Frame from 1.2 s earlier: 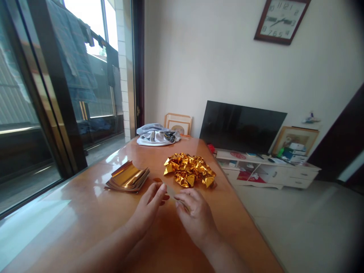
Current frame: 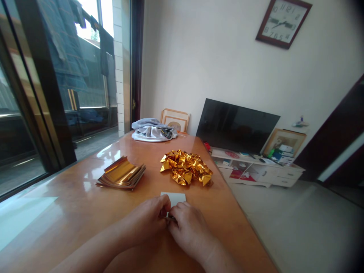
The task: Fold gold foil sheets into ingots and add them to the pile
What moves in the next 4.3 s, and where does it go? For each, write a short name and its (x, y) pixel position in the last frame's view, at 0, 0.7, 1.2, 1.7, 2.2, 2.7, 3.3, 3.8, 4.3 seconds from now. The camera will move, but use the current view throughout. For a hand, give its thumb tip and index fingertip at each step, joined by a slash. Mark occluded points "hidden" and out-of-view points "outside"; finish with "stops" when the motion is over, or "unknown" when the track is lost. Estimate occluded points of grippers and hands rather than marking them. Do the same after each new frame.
left hand: (162, 220)/(166, 216) (161, 222)/(162, 224) (164, 216)/(165, 217) (164, 220)/(165, 224) (166, 215)/(161, 221) (165, 216)/(160, 219) (163, 217)/(164, 213) (170, 231)/(174, 233) (176, 249)/(172, 250)
right hand: (172, 221)/(170, 221) (184, 224)/(188, 229) (184, 216)/(187, 222) (188, 220)/(192, 224) (185, 214)/(193, 221) (186, 216)/(190, 220) stops

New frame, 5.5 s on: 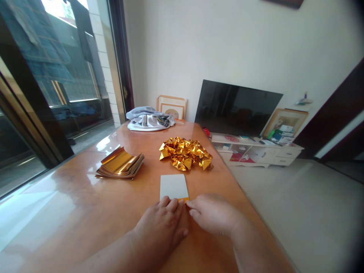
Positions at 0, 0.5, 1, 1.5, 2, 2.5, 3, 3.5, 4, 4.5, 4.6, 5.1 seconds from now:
gold foil sheet with white back: (174, 188) (174, 189) (173, 190) (173, 191) (172, 187) (173, 189) (177, 188) (171, 184) (170, 180) (172, 183) (173, 183) (175, 177)
left hand: (188, 230)/(186, 208) (187, 231)/(183, 212) (170, 234)/(163, 220) (169, 224)/(160, 222) (167, 207)/(164, 211) (166, 204)/(163, 205) (169, 193)/(169, 197) (168, 192)/(167, 197) (164, 185)/(160, 193) (168, 190)/(168, 194) (167, 189)/(168, 193) (163, 182)/(159, 188)
right hand: (193, 211)/(193, 216) (194, 212)/(197, 219) (193, 215)/(197, 222) (196, 207)/(203, 216) (176, 200)/(178, 203) (184, 202)/(183, 201) (182, 196)/(183, 198) (175, 192)/(174, 195) (188, 182)/(184, 185) (177, 189)/(175, 193) (177, 188)/(176, 194) (184, 183)/(182, 187)

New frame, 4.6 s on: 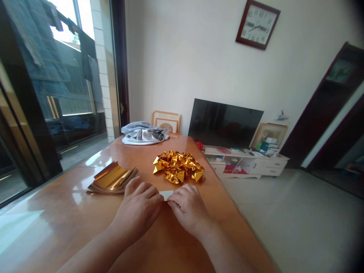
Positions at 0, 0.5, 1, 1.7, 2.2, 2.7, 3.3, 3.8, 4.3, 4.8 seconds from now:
gold foil sheet with white back: (166, 196) (168, 190) (162, 196) (169, 199) (167, 203) stops
left hand: (161, 202)/(161, 206) (157, 195)/(153, 202) (155, 196)/(152, 198) (168, 218)/(170, 218) (154, 217)/(156, 221) (155, 210)/(155, 212) (153, 214)/(154, 214) (157, 213)/(160, 214) (160, 230)/(168, 226) (158, 234)/(166, 228)
right hand: (171, 201)/(169, 206) (177, 195)/(175, 200) (167, 201)/(167, 198) (176, 217)/(176, 219) (175, 214)/(178, 222) (176, 213)/(177, 214) (176, 215)/(178, 215) (177, 216)/(178, 215) (178, 215)/(180, 215) (185, 203)/(184, 210)

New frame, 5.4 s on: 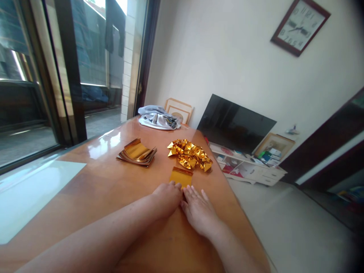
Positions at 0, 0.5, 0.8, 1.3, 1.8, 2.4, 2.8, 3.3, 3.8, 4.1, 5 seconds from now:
gold foil sheet with white back: (180, 180) (181, 180) (180, 181) (180, 182) (182, 181) (182, 180) (184, 182) (185, 184) (188, 185) (189, 184) (187, 182)
left hand: (177, 203)/(182, 196) (180, 203)/(183, 195) (174, 200)/(175, 196) (169, 188)/(166, 188) (175, 191)/(174, 192) (176, 189)/(175, 190) (179, 185)/(177, 189) (181, 184)/(178, 189) (183, 188)/(181, 191) (175, 179)/(173, 183) (178, 179)/(176, 180)
right hand: (182, 201)/(184, 189) (184, 201)/(188, 190) (183, 201)/(188, 190) (183, 202)/(187, 190) (184, 202)/(187, 190) (191, 192)/(187, 191) (188, 190)/(186, 186) (195, 190)/(192, 192) (188, 193)/(186, 193) (195, 192)/(194, 195) (188, 184)/(185, 183)

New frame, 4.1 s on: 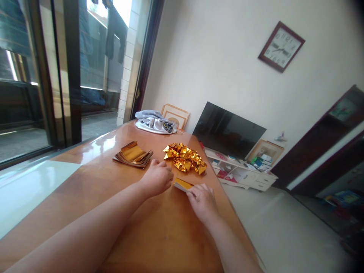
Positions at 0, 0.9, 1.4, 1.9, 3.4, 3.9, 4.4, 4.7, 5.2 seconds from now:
left hand: (171, 180)/(169, 184) (173, 180)/(172, 181) (178, 193)/(179, 193) (180, 197)/(181, 198) (173, 192)/(174, 194) (172, 190)/(173, 192) (171, 192)/(173, 192) (171, 192)/(173, 193) (176, 191)/(179, 192)
right hand: (189, 193)/(188, 196) (183, 185)/(180, 184) (198, 175)/(190, 177) (186, 201)/(184, 199) (191, 197)/(188, 198) (191, 196)/(190, 196) stops

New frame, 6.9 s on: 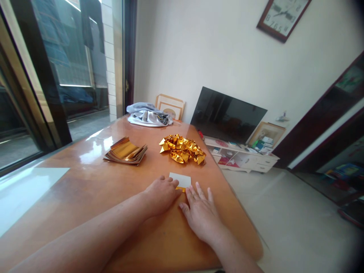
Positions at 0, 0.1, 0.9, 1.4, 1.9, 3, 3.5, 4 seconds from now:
gold foil sheet with white back: (180, 182) (180, 182) (181, 182) (179, 181) (179, 182) (186, 185) (186, 177) (180, 190)
left hand: (176, 199)/(179, 195) (174, 197)/(175, 196) (173, 185)/(172, 187) (177, 203)/(183, 191) (179, 207)/(184, 192) (182, 191)/(187, 183) (178, 175)/(170, 164) (167, 186)/(175, 165)
right hand: (181, 203)/(185, 189) (181, 203)/(185, 189) (180, 203)/(186, 188) (181, 205)/(185, 188) (194, 195)/(193, 194) (189, 180)/(190, 177) (192, 180)/(193, 178) (195, 182)/(193, 176)

